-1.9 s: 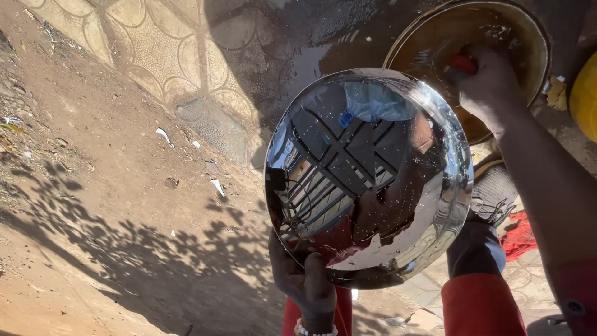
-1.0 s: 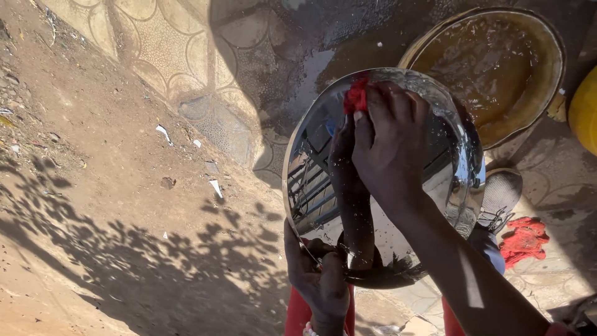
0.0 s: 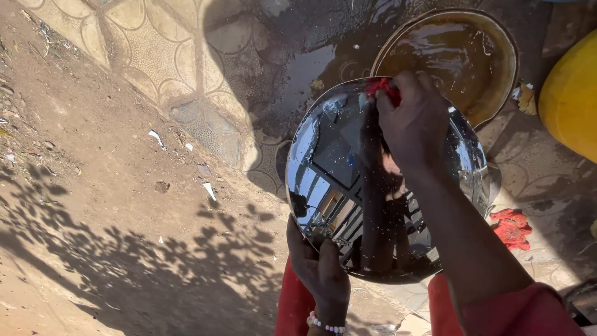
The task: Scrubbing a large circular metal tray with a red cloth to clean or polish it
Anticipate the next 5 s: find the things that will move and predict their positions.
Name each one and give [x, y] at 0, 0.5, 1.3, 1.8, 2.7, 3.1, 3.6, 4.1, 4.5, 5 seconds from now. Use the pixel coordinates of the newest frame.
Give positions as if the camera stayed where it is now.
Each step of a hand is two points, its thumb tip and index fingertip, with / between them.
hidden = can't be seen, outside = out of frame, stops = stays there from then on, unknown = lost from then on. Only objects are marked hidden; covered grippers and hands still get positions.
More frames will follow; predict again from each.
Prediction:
red scrubbing cloth: [385, 91] [334, 96] [410, 105] [367, 92] [328, 146] [330, 129] stops
left hand: [326, 245]/[297, 210] [322, 244]/[291, 209] [327, 240]/[289, 214] [321, 242]/[280, 203] [328, 241]/[288, 198] [329, 238]/[291, 197] stops
right hand: [381, 94]/[393, 90] [330, 100]/[339, 93] [413, 117]/[420, 104] [366, 104]/[371, 88] [309, 153]/[330, 146] [322, 153]/[306, 136] [319, 145]/[313, 127] [330, 155]/[307, 133] [326, 149]/[309, 131] [323, 148]/[311, 137]

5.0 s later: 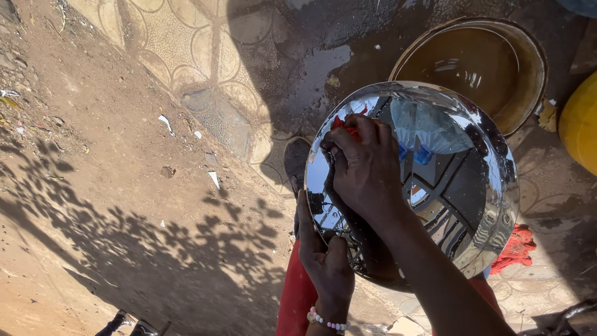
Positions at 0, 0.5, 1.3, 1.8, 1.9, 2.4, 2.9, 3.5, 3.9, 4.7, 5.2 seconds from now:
red scrubbing cloth: [349, 131] [346, 130] [349, 131] [348, 130] [345, 131] [348, 132] [349, 130] [325, 173] [332, 134] [482, 79] [479, 90]
left hand: [337, 244]/[302, 194] [336, 243]/[300, 194] [335, 238]/[301, 193] [335, 241]/[301, 192] [335, 239]/[300, 192] [335, 241]/[301, 193] [332, 237]/[300, 190] [332, 240]/[301, 192] [335, 238]/[303, 190] [326, 230]/[298, 183] [322, 232]/[295, 183]
right hand: [339, 152]/[329, 140] [345, 161]/[325, 136] [343, 153]/[335, 128] [342, 154]/[332, 140] [339, 152]/[335, 135] [343, 157]/[327, 133] [340, 153]/[331, 130] [316, 188]/[323, 161] [328, 143]/[331, 130] [472, 78]/[476, 62] [478, 82]/[483, 77]

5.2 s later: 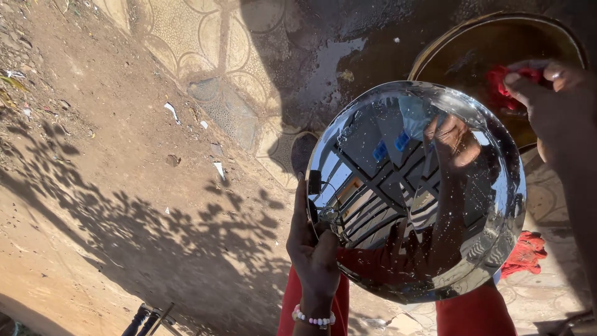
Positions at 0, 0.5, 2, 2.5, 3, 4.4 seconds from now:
red scrubbing cloth: [508, 85] [349, 118] [387, 101] [463, 130] [473, 134] [475, 93]
right hand: [508, 76]/[514, 71] [343, 135]/[343, 117] [383, 109]/[393, 91] [459, 134]/[470, 118] [471, 141]/[483, 130] [439, 92]/[461, 95]

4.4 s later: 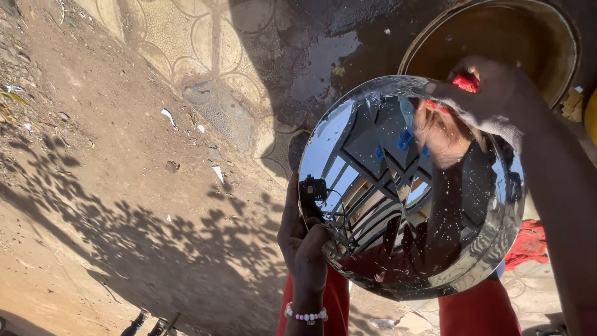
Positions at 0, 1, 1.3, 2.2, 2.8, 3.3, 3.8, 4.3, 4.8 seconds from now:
round shiny metal tray: [411, 188] [411, 159] [411, 155] [404, 154] [403, 153] [404, 153] [408, 151] [412, 150] [408, 152]
red scrubbing cloth: [465, 83] [457, 113] [446, 67] [392, 58] [468, 90] [448, 78] [347, 79] [361, 68] [470, 91]
left hand: [324, 234]/[297, 176] [343, 229]/[340, 203] [344, 232]/[341, 205] [341, 231]/[336, 203] [344, 228]/[336, 195] [347, 224]/[336, 200] [340, 230]/[336, 199] [343, 229]/[340, 191] [342, 228]/[334, 202]
right hand: [430, 84]/[452, 86] [451, 142]/[480, 101] [434, 86]/[458, 60] [383, 57]/[389, 55] [467, 87]/[465, 101] [451, 60]/[453, 67] [336, 85]/[348, 70] [349, 76]/[363, 58] [469, 89]/[478, 95]

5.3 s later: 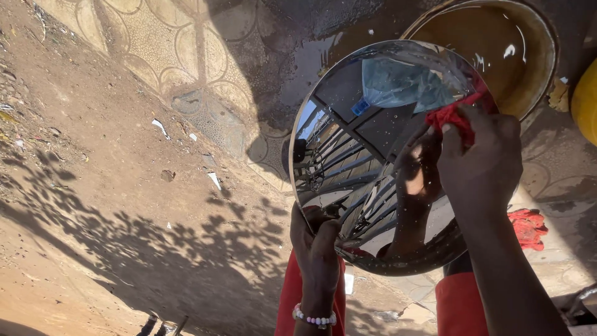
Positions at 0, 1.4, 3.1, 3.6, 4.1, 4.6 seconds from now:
red scrubbing cloth: [453, 121] [436, 136] hidden hidden [432, 81] [380, 61]
left hand: [335, 227]/[326, 202] [336, 228]/[331, 211] [333, 227]/[328, 214] [330, 226]/[329, 194] [337, 228]/[332, 206] [335, 229]/[327, 219]
right hand: [451, 131]/[464, 107] [438, 155]/[441, 120] [533, 75]/[523, 75] [497, 67]/[497, 61] [412, 117]/[450, 70] [385, 76]/[396, 57]

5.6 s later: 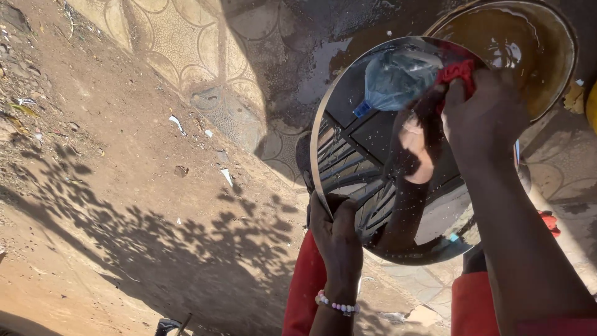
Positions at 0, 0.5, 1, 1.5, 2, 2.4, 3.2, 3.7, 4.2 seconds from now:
round shiny metal tray: [414, 150] [425, 152] [424, 147] [425, 149] [428, 149] [419, 150] [422, 146] [416, 146] [421, 146]
red scrubbing cloth: [458, 76] [327, 123] [361, 78] [465, 64] [443, 55] [498, 114] [358, 82] [483, 86] [359, 78]
left hand: [351, 204]/[347, 205] [319, 197]/[339, 184] [330, 201]/[348, 218] [332, 202]/[353, 206] [336, 203]/[356, 210] [331, 200]/[351, 208] [328, 200]/[351, 202] [325, 196]/[346, 208] [323, 197]/[345, 198]
right hand: [460, 80]/[469, 85] [321, 137]/[325, 123] [360, 82]/[367, 70] [460, 66]/[476, 61] [443, 61]/[453, 47] [482, 120]/[507, 134] [355, 87]/[360, 72] [482, 84]/[490, 93] [355, 83]/[362, 69]

